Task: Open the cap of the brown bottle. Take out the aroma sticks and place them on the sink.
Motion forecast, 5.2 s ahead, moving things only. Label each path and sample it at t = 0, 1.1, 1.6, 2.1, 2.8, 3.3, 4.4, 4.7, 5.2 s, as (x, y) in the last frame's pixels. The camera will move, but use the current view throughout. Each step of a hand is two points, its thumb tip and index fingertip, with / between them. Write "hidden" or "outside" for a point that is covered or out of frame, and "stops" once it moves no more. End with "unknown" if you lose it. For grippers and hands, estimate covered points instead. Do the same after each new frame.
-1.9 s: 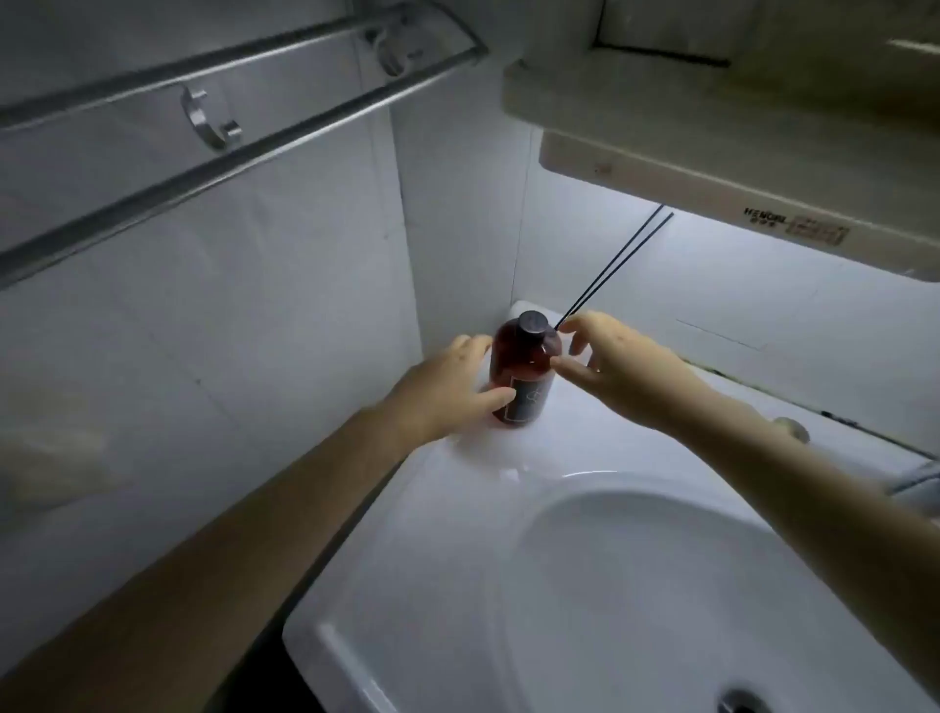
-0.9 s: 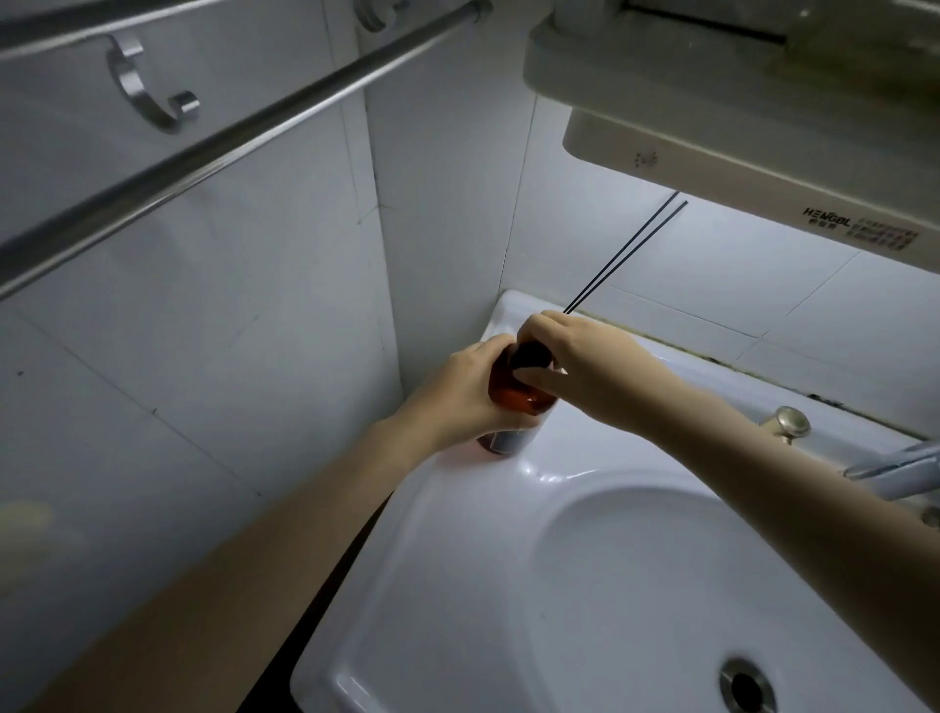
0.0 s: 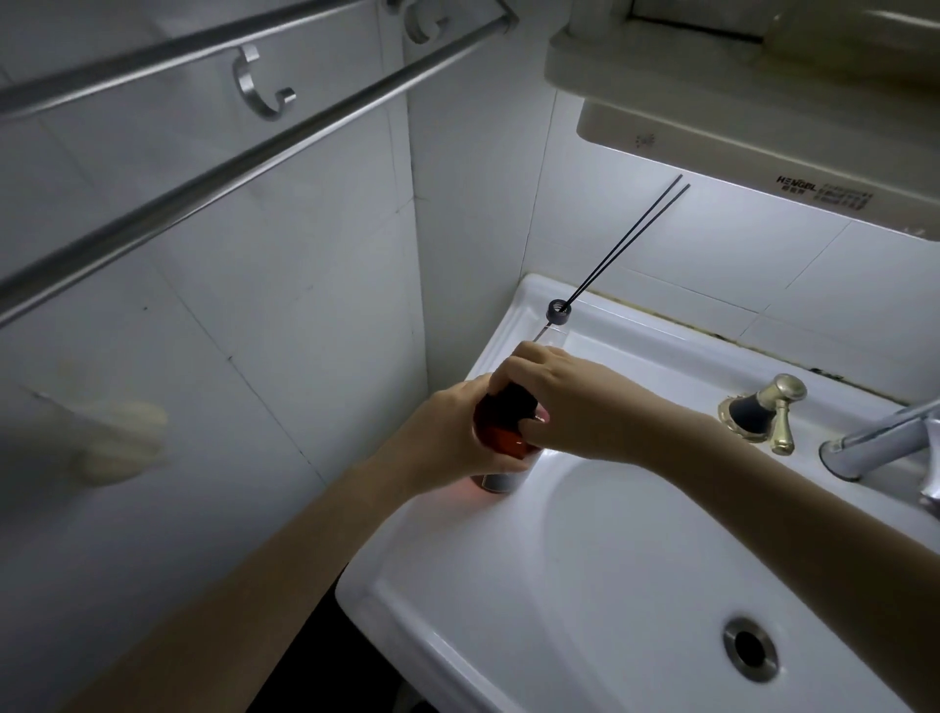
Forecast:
brown bottle: (505, 432) (501, 452) stops
black bottle cap: (515, 401) (512, 420) (533, 423) (499, 551) (469, 562) stops
left hand: (533, 462)/(522, 392) (529, 476)/(514, 397) (528, 482)/(496, 380) (472, 496)/(454, 427) (447, 519)/(436, 468) (445, 491)/(438, 445) (471, 398)/(466, 364) (492, 360)/(487, 332) (500, 349)/(496, 324)
right hand: (510, 420)/(488, 381) (498, 438)/(477, 395) (518, 445)/(510, 414) (488, 570)/(478, 537) (457, 575)/(446, 536) (518, 508)/(495, 500) (575, 362)/(562, 345) (591, 313)/(590, 305) (583, 273)/(574, 280)

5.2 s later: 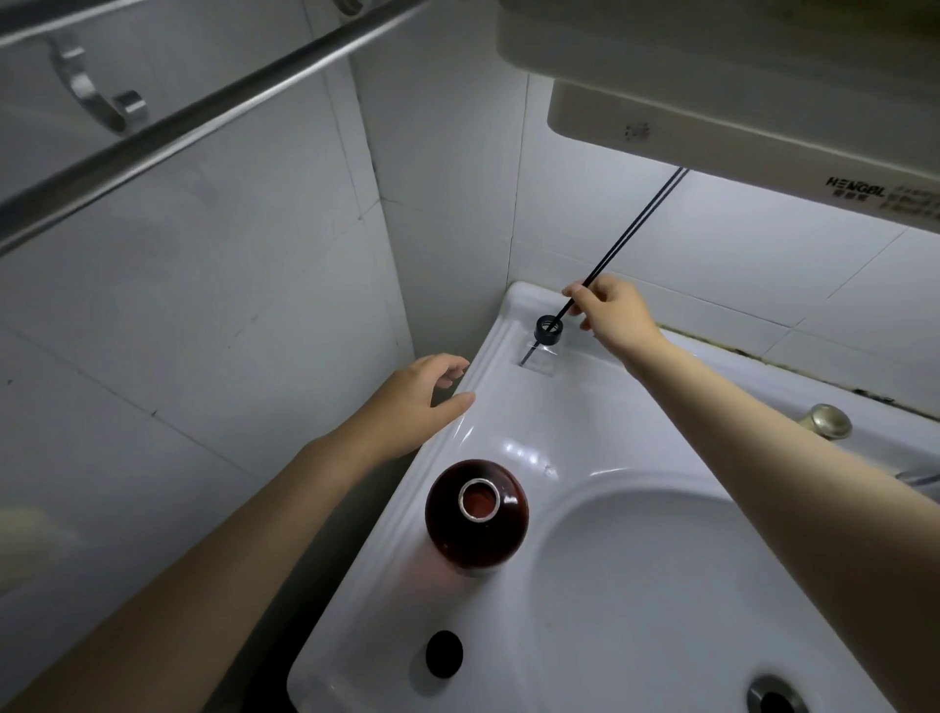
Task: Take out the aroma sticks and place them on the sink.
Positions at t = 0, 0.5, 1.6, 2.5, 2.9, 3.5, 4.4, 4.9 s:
black aroma sticks: (607, 260) (686, 273) (627, 616) (494, 653) (485, 652) (477, 655) (464, 651) (464, 651)
left hand: (473, 388)/(470, 354) (448, 408)/(445, 368) (459, 638)/(461, 614) (412, 657)/(413, 638) (405, 653)/(410, 639) (413, 662)/(415, 639) (405, 521)/(402, 527) (432, 420)/(412, 446)
right hand: (575, 286)/(566, 292) (653, 279)/(632, 278) (584, 585)/(556, 598) (486, 674)/(488, 691) (479, 649)/(475, 607) (486, 643)/(479, 619) (545, 518)/(539, 520) (553, 378)/(575, 346)

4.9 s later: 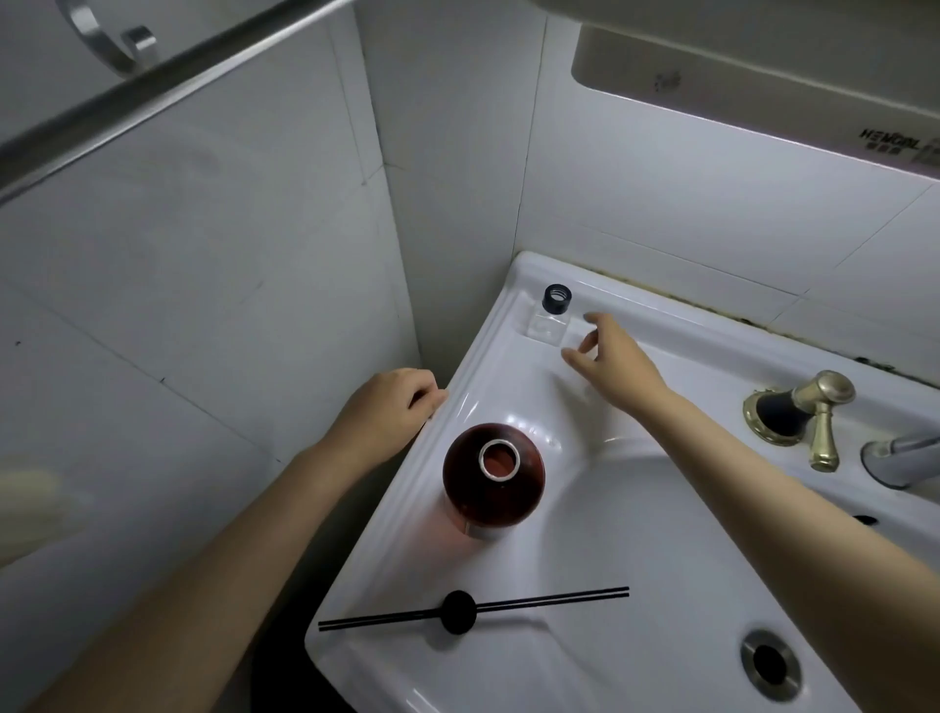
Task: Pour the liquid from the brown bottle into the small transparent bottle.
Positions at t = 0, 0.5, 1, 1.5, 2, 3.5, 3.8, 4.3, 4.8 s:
brown bottle: (492, 479) (492, 479) (492, 479) (492, 479) (492, 479) (529, 504) (560, 539) (611, 569) (643, 589)
small transparent bottle with black collar: (549, 316) (548, 332) (575, 410) (599, 524) (485, 623) (410, 543) (426, 546) (450, 560) (461, 576)
left hand: (443, 388)/(423, 413) (454, 388)/(407, 413) (414, 428)/(425, 420) (422, 504)/(425, 498) (499, 658)/(488, 559) (424, 567)/(409, 498) (441, 572)/(427, 490) (465, 590)/(450, 506) (478, 603)/(467, 517)
right hand: (561, 347)/(582, 316) (546, 343)/(568, 316) (570, 422)/(589, 388) (596, 548)/(605, 495) (491, 651)/(491, 563) (492, 568)/(518, 453) (522, 622)/(535, 472) (562, 670)/(541, 491) (594, 701)/(562, 529)

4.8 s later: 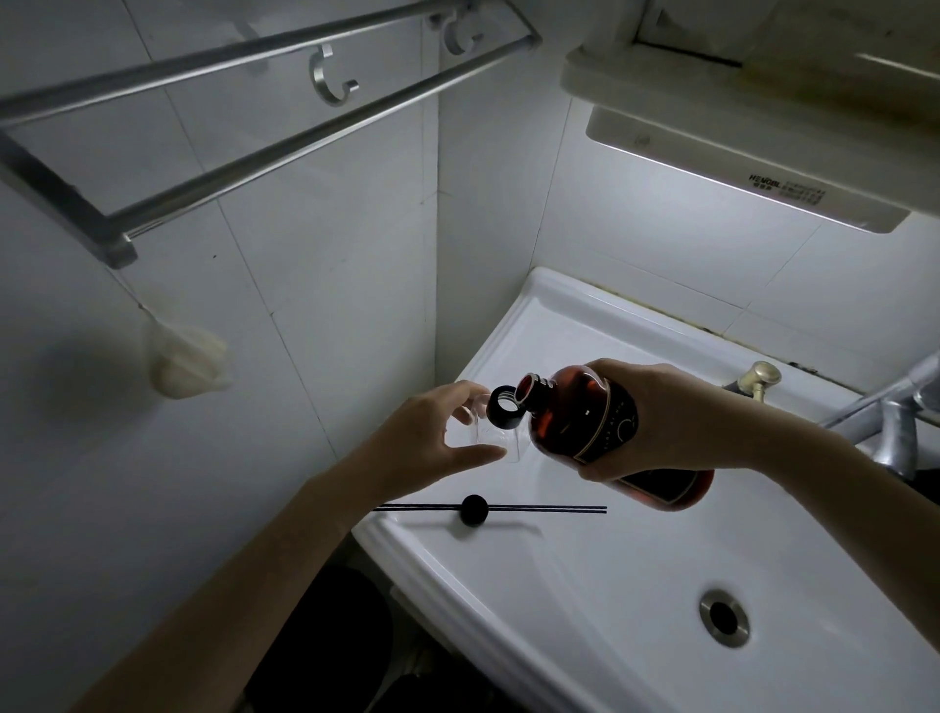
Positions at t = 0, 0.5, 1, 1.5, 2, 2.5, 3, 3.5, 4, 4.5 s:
brown bottle: (614, 438) (618, 438) (628, 435) (636, 431) stops
small transparent bottle with black collar: (495, 426) (495, 430) (500, 431) (505, 431) (509, 432) stops
left hand: (504, 448)/(498, 401) (506, 451)/(500, 405) (510, 453)/(504, 404) (517, 451)/(509, 402) (520, 452)/(512, 403) stops
right hand: (580, 474)/(564, 398) (580, 474)/(563, 404) (587, 473)/(578, 413) (597, 472)/(583, 410) (602, 471)/(589, 411) stops

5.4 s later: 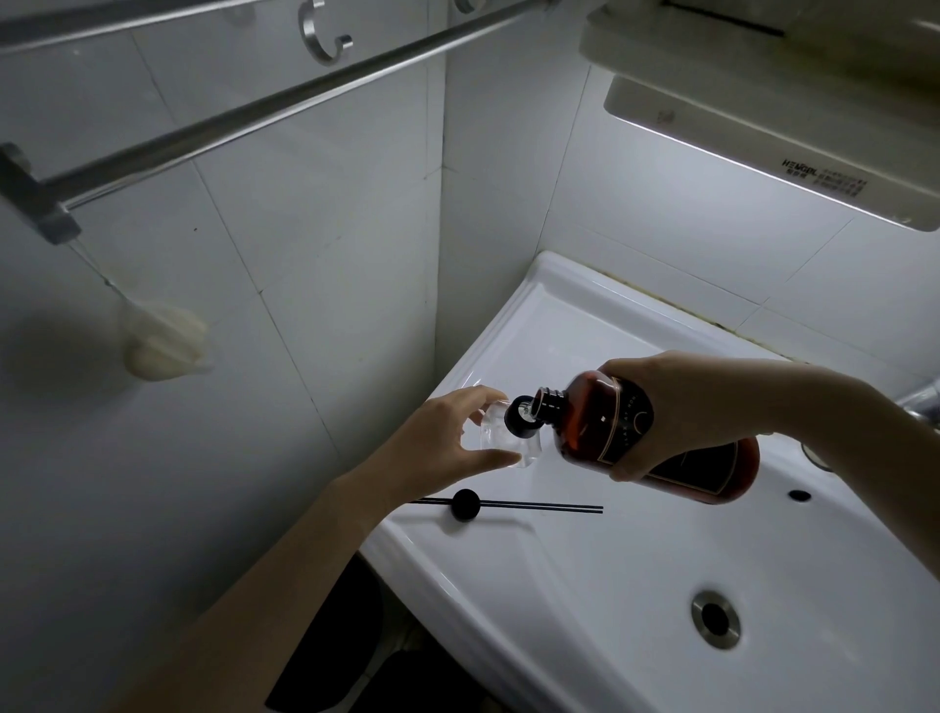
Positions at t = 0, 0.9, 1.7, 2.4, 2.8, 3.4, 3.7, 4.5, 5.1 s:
brown bottle: (648, 435) (647, 435) (646, 433) (635, 429) (626, 428) (614, 417) (584, 394) (515, 356) (521, 358)
small transparent bottle with black collar: (510, 432) (512, 433) (511, 430) (509, 426) (507, 424) (500, 413) (494, 411) (482, 432) (483, 436)
left hand: (521, 455)/(513, 404) (523, 456)/(516, 405) (521, 454)/(515, 405) (522, 448)/(515, 399) (518, 445)/(512, 396) (509, 433)/(502, 386) (500, 430)/(494, 385) (489, 450)/(485, 410) (484, 455)/(491, 407)
right hand: (603, 477)/(598, 419) (601, 475)/(597, 417) (602, 473)/(590, 412) (598, 469)/(585, 409) (592, 465)/(581, 403) (584, 451)/(568, 385) (561, 426)/(551, 352) (493, 382)/(513, 323) (497, 388)/(526, 328)

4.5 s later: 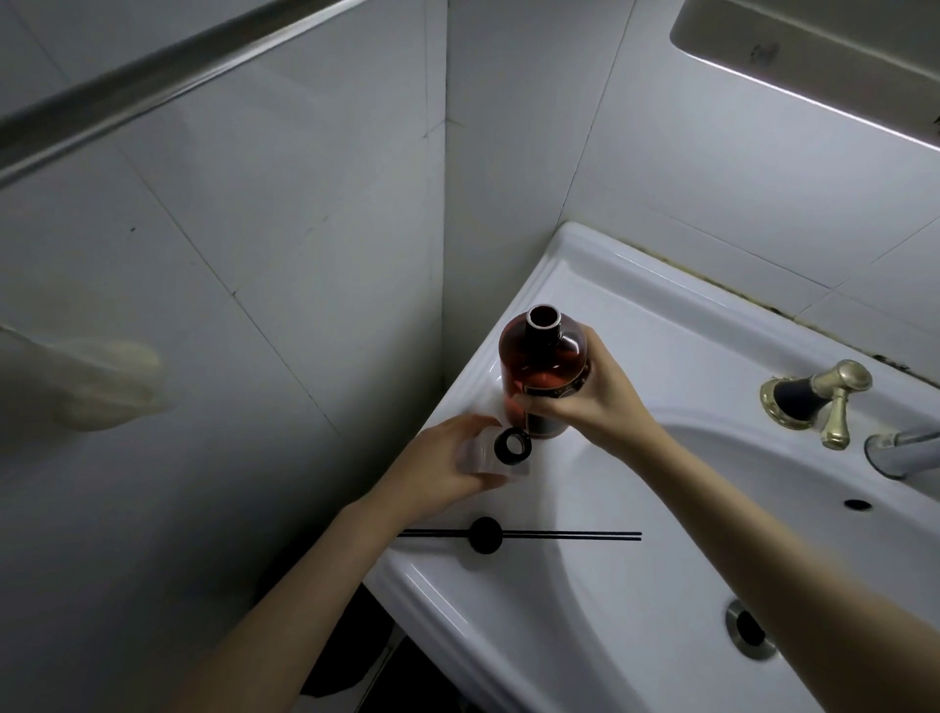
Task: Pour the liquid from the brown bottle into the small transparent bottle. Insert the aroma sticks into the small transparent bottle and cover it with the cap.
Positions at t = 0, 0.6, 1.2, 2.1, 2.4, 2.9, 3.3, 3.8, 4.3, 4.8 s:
black aroma sticks: (507, 534) (507, 534) (507, 534) (516, 541) (520, 548) (505, 501) (552, 494) (631, 488) (717, 428) (670, 423)
small transparent bottle with black collar: (502, 453) (504, 457) (507, 460) (514, 478) stops
left hand: (512, 474)/(505, 423) (506, 479)/(513, 421) (492, 477)/(491, 409) (503, 533)/(512, 500) (515, 554)/(513, 544) (502, 504)/(496, 493) (538, 520)/(540, 511) (555, 500)/(551, 467) (498, 479)/(501, 464) (499, 523)/(497, 483)
right hand: (517, 401)/(540, 327) (521, 406)/(555, 332) (555, 484)/(548, 476) (557, 550)/(557, 557) (563, 556)/(561, 561) (609, 530)/(609, 519) (585, 531)/(574, 505) (633, 469)/(616, 488) (709, 410)/(689, 413) (657, 413)/(642, 416)

